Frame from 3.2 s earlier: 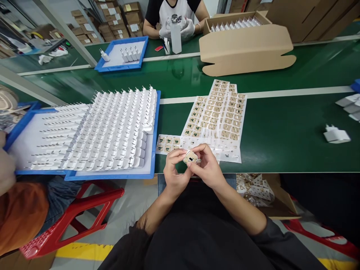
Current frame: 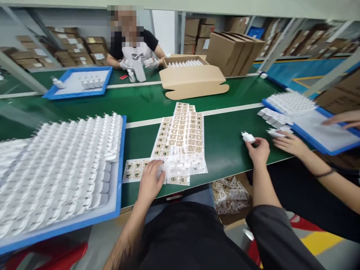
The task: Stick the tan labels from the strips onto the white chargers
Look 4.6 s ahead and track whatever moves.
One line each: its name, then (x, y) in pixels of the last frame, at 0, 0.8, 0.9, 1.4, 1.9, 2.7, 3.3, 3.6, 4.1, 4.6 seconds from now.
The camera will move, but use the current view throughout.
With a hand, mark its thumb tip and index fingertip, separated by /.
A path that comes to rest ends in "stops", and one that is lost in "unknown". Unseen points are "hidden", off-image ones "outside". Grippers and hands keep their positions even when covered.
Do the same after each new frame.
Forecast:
white charger: (249, 138) (240, 137) stops
white charger: hidden hidden hidden hidden hidden (86, 207) (152, 184) (156, 182) (154, 184) (154, 184)
strip of tan labels: (163, 167) (179, 166) (179, 167) (178, 168) stops
tan label: hidden hidden hidden hidden (159, 167) (165, 169) (154, 205) (157, 199) (154, 185) (154, 184)
left hand: (163, 171)/(163, 162) (160, 175)/(156, 162) (158, 177)/(155, 165) (157, 179)/(154, 167) (156, 178)/(152, 163) (95, 206)/(90, 202) (141, 187)/(148, 179) (155, 191)/(154, 172) (159, 189)/(154, 175) (159, 190)/(153, 175)
right hand: (247, 140)/(254, 140) (162, 172)/(155, 169) (162, 173)/(156, 169) (159, 164)/(154, 162) (160, 164)/(160, 166) (167, 166)/(169, 166) (158, 195)/(161, 195) (163, 189)/(167, 190) (156, 180)/(162, 179) (156, 179)/(162, 178)

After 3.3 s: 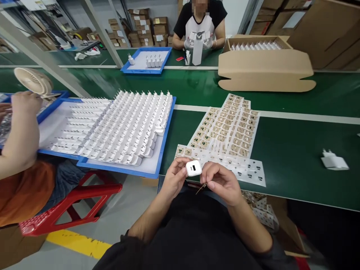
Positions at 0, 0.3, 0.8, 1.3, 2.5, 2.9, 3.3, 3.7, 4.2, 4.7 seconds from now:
tan label: (200, 188) (202, 184) (199, 170) (200, 169) (198, 169) (197, 168) (197, 167) (195, 167) (196, 170) (200, 170)
left hand: (186, 166)/(189, 161) (197, 175)/(197, 158) (199, 176)/(198, 161) (200, 176)/(198, 161) (199, 175)/(198, 160) (199, 174)/(198, 160) (199, 172)/(198, 160) (197, 172)/(193, 160) (199, 172)/(194, 165) (200, 171)/(196, 168)
right hand: (206, 181)/(207, 183) (211, 179)/(212, 181) (204, 167)/(207, 168) (205, 165)/(208, 167) (202, 165)/(205, 167) (201, 165)/(204, 167) (200, 163)/(203, 166) (198, 164)/(200, 160) (196, 163)/(200, 163) (197, 167)/(201, 164)

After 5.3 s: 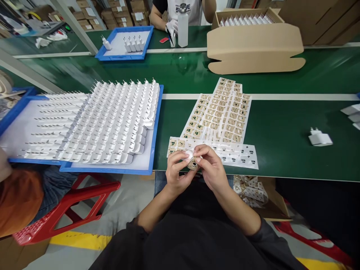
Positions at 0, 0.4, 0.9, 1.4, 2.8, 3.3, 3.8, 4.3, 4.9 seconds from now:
white charger: (191, 158) (195, 160) (194, 151) (206, 152) (332, 135) stops
white charger: hidden hidden hidden hidden hidden (149, 126) (156, 127) (182, 150) (182, 157)
strip of tan labels: (213, 151) (213, 151) (213, 151) (213, 151) (213, 151) (213, 151) (213, 151) (217, 165) (218, 166)
left hand: (196, 163)/(190, 162) (201, 166)/(196, 158) (197, 156)/(193, 145) (208, 158)/(210, 146) (152, 129)/(147, 114) (146, 129)/(150, 125) (152, 132)/(152, 129) (176, 152)/(175, 150) (176, 161)/(175, 157)
right hand: (195, 158)/(195, 157) (202, 157)/(201, 158) (227, 179)/(228, 183) (292, 182)/(308, 181) (284, 137)/(295, 122) (189, 151)/(185, 147) (188, 155)/(186, 151) (190, 169)/(187, 159) (190, 172)/(188, 167)

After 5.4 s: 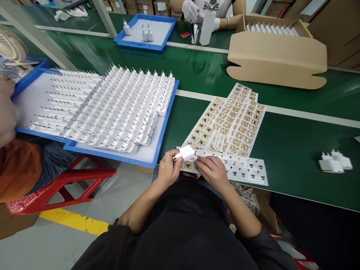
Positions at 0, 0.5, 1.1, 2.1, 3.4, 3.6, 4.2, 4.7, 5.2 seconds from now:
white charger: (187, 153) (192, 144) (212, 156) (221, 167) (220, 165) (219, 164) (219, 163) (222, 161) (220, 164)
tan label: hidden (208, 165) (208, 177) (210, 166) (205, 163) (204, 163) (203, 162) (205, 161) (205, 168)
left hand: (180, 158)/(178, 152) (185, 147)/(183, 145) (200, 163)/(192, 157) (203, 169)/(204, 155) (200, 166)/(203, 153) (201, 166)/(202, 153) (199, 165)/(201, 154) (202, 165)/(202, 156) (202, 166)/(203, 165)
right hand: (197, 164)/(194, 162) (213, 164)/(210, 165) (216, 170)/(212, 170) (217, 163)/(216, 162) (209, 159)/(213, 160) (209, 159)/(211, 159) (206, 156)/(209, 154) (200, 163)/(203, 154) (205, 161)/(204, 160)

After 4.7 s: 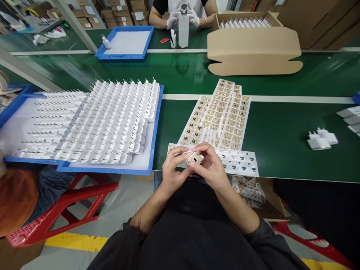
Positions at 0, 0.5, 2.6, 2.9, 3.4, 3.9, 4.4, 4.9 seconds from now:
white charger: (193, 158) (191, 161) (234, 167) (267, 146) (281, 146) (300, 145) stops
white charger: hidden hidden hidden hidden hidden (131, 149) (151, 161) (169, 145)
left hand: (193, 163)/(191, 155) (194, 165)/(192, 164) (229, 173)/(234, 150) (233, 170)/(237, 149) (188, 151)/(192, 144) (138, 149)/(129, 137) (154, 166)/(147, 158) (165, 142)/(164, 143)
right hand: (189, 162)/(192, 153) (194, 159)/(193, 159) (241, 174)/(246, 158) (264, 154)/(269, 147) unknown

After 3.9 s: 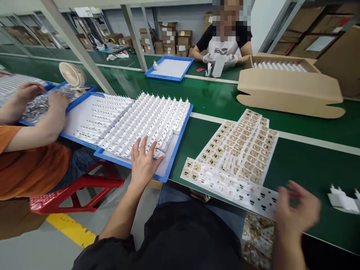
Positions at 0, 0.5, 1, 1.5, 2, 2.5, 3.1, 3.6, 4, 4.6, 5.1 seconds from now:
white charger: (156, 154) (172, 170) (189, 159) (190, 162) (207, 180) (209, 180) (213, 182) (213, 181) (214, 182) (214, 179) (212, 178)
tan label: hidden hidden hidden (215, 179) (211, 196) (213, 201) (213, 185) (213, 185) (213, 184) (211, 182) (212, 178)
left hand: (161, 155)/(158, 143) (174, 175)/(170, 166) (186, 155)/(184, 156) (186, 155)/(187, 157) (208, 191)/(205, 171) (210, 188)/(211, 172) (211, 192)/(216, 176) (212, 192)/(217, 176) (212, 190)/(217, 176) (210, 186)/(217, 175) (210, 184)/(212, 171)

